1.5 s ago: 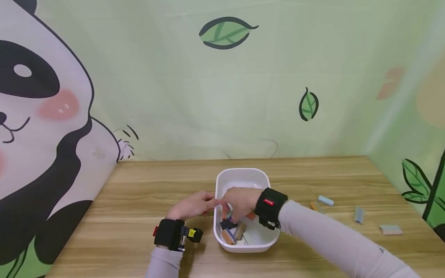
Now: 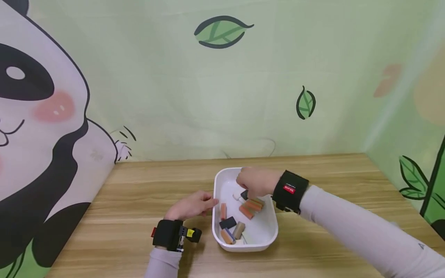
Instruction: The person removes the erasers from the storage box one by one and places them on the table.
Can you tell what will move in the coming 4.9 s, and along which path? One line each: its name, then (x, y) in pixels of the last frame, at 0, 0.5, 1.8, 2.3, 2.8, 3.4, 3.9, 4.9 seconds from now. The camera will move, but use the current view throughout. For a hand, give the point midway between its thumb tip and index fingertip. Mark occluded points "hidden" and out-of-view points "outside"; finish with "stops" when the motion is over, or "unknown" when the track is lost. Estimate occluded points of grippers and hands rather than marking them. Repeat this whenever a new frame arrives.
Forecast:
right hand: (244, 189) (296, 171) (319, 180) (315, 168) (280, 168) (248, 220) (246, 232) (244, 233)

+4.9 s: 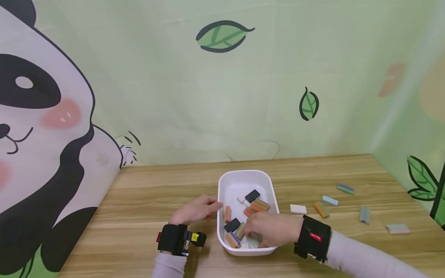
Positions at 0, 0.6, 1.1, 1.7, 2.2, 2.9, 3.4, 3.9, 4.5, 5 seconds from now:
pale green eraser: (252, 242) (253, 240) (273, 209) (314, 188) (307, 189) stops
right hand: (249, 236) (249, 234) (262, 206) (300, 187) (294, 186) (294, 192) (291, 185) (263, 193) (252, 208) (249, 207)

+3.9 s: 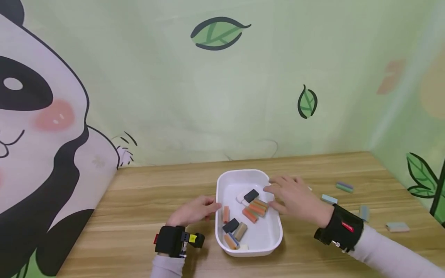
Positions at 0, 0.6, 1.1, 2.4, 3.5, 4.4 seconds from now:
orange eraser: (256, 209) (256, 209) hidden (280, 173) (286, 187) hidden
right hand: (261, 193) (251, 209) (248, 207) (267, 172) (278, 187) (275, 181)

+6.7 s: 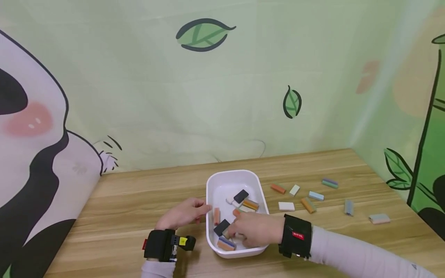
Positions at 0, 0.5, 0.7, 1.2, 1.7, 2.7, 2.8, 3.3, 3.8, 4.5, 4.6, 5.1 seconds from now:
long white eraser: hidden hidden (241, 240) (239, 236) (264, 228) (316, 213) (318, 216) (319, 218) stops
right hand: (234, 233) (234, 236) (235, 236) (235, 231) (253, 202) (303, 209) (305, 212) (305, 213) (294, 203) (245, 196) (241, 199) (241, 214)

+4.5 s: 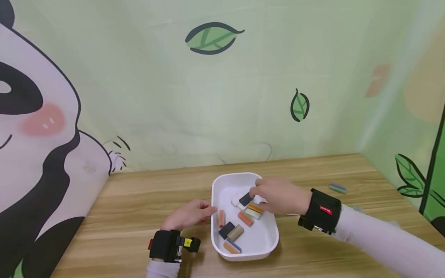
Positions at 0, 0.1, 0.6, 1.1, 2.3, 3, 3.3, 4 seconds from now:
orange eraser: (245, 219) (245, 219) (245, 219) (249, 224) hidden (283, 181) (314, 170) (361, 179)
right hand: (251, 199) (247, 201) (247, 216) (246, 220) (249, 231) (274, 186) (304, 172) (347, 180)

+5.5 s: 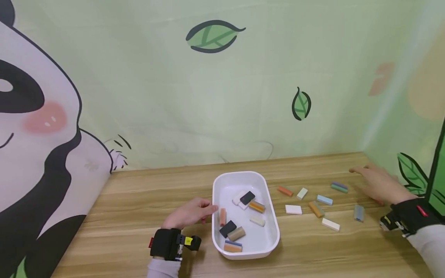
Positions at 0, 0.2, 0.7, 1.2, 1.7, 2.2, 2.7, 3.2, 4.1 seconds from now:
cream eraser: (257, 220) (257, 220) (257, 220) (257, 220) hidden hidden hidden hidden (312, 229)
right hand: (339, 174) (316, 171) (261, 199) (248, 214) (246, 215) (244, 213) (247, 214) (260, 200) (298, 224)

